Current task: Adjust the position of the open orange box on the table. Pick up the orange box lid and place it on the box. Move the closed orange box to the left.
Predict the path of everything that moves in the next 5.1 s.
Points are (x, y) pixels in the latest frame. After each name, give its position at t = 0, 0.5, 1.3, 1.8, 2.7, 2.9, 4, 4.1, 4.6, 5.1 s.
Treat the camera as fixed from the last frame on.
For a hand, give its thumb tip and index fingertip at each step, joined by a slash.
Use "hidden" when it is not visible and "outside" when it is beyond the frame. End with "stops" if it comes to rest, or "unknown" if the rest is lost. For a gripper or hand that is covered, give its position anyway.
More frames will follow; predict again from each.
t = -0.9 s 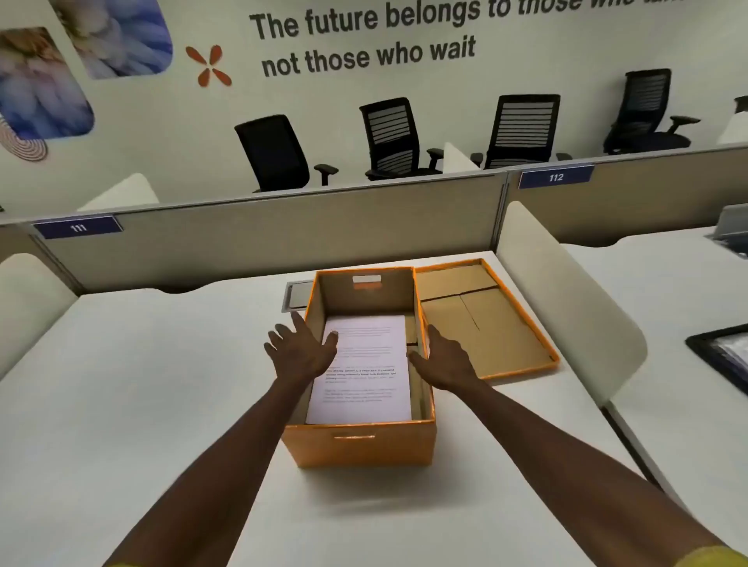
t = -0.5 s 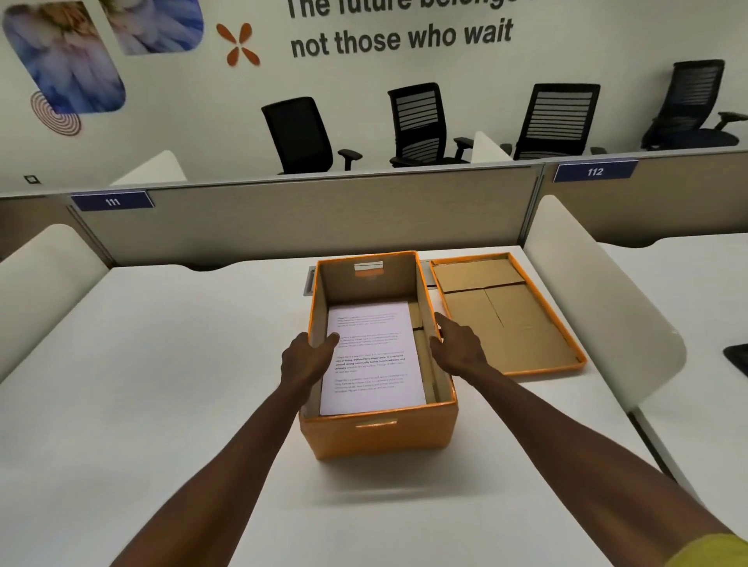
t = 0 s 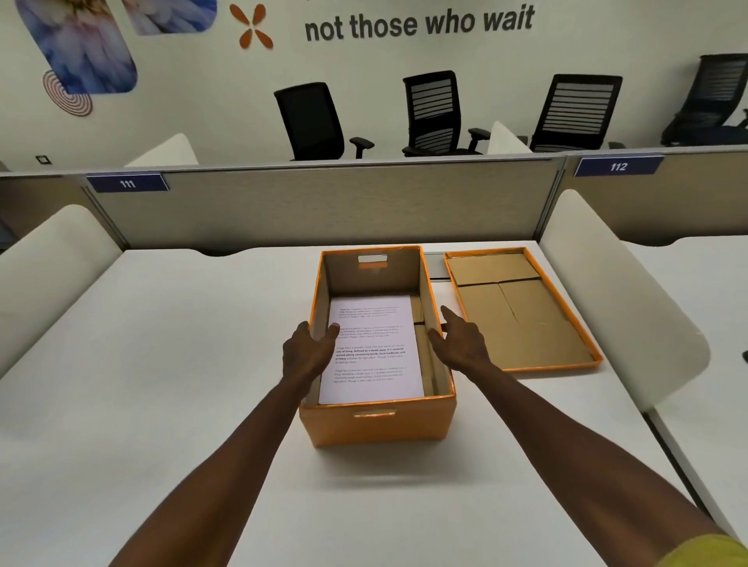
orange box lid: (518, 309) (518, 309) (534, 307) (520, 308) (520, 201) (476, 184) (382, 322) stops
left hand: (336, 325)/(304, 321) (427, 340)/(404, 315) (497, 314)/(461, 306) (511, 328)/(493, 312) (457, 267)/(420, 239) (428, 245)/(381, 208) (319, 338)/(303, 310) (322, 339)/(304, 311) (326, 341)/(304, 316) (329, 340)/(306, 318)
right hand: (426, 325)/(444, 306) (494, 382)/(497, 355) (524, 357)/(522, 349) (545, 306)/(552, 297) (568, 211)/(584, 174) (572, 183)/(597, 131) (430, 300)/(437, 294) (425, 304)/(438, 295) (413, 316)/(435, 294) (410, 322)/(432, 294)

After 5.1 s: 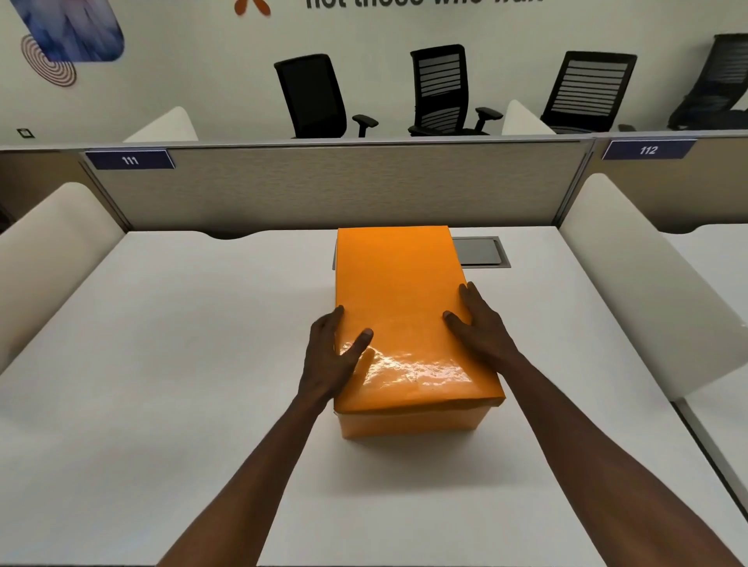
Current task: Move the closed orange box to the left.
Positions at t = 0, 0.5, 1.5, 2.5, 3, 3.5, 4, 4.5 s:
orange cardboard box: (407, 360) (407, 360) (407, 360) (407, 360) (407, 360) (399, 348) (268, 349) (106, 300)
orange box lid: (407, 313) (406, 314) (406, 319) (397, 305) (393, 306) (385, 314) (236, 307) (69, 257)
left hand: (368, 331)/(337, 307) (352, 246)/(336, 240) (347, 230)/(343, 228) (346, 331)/(331, 307) (339, 370)/(326, 334) (351, 403)/(309, 338) (196, 402)/(153, 350) outside
right hand: (446, 312)/(467, 283) (440, 262)/(458, 243) (436, 245)/(452, 230) (472, 336)/(482, 317) (463, 360)/(481, 339) (449, 383)/(476, 352) (307, 362)/(341, 330) (110, 311)/(160, 298)

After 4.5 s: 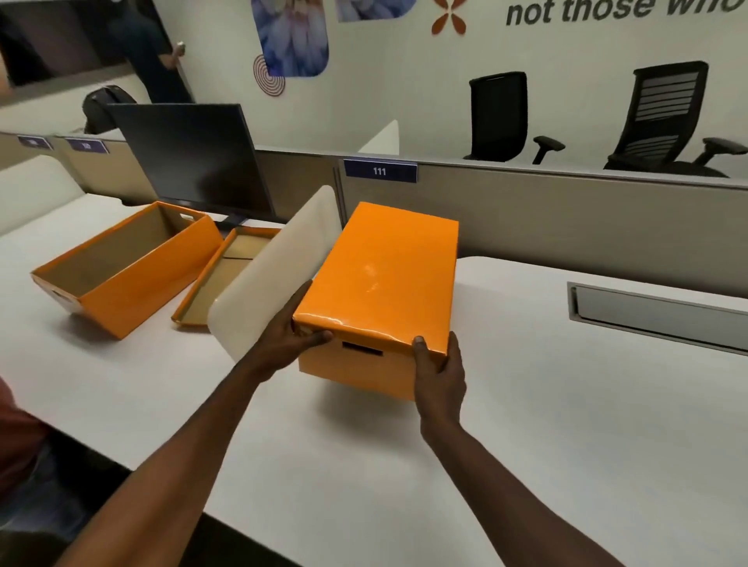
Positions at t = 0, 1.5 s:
orange cardboard box: (381, 313) (335, 303)
orange box lid: (387, 272) (327, 265)
left hand: (331, 331)/(312, 282) (332, 342)/(330, 280)
right hand: (417, 336)/(444, 328) (356, 322)/(393, 277)

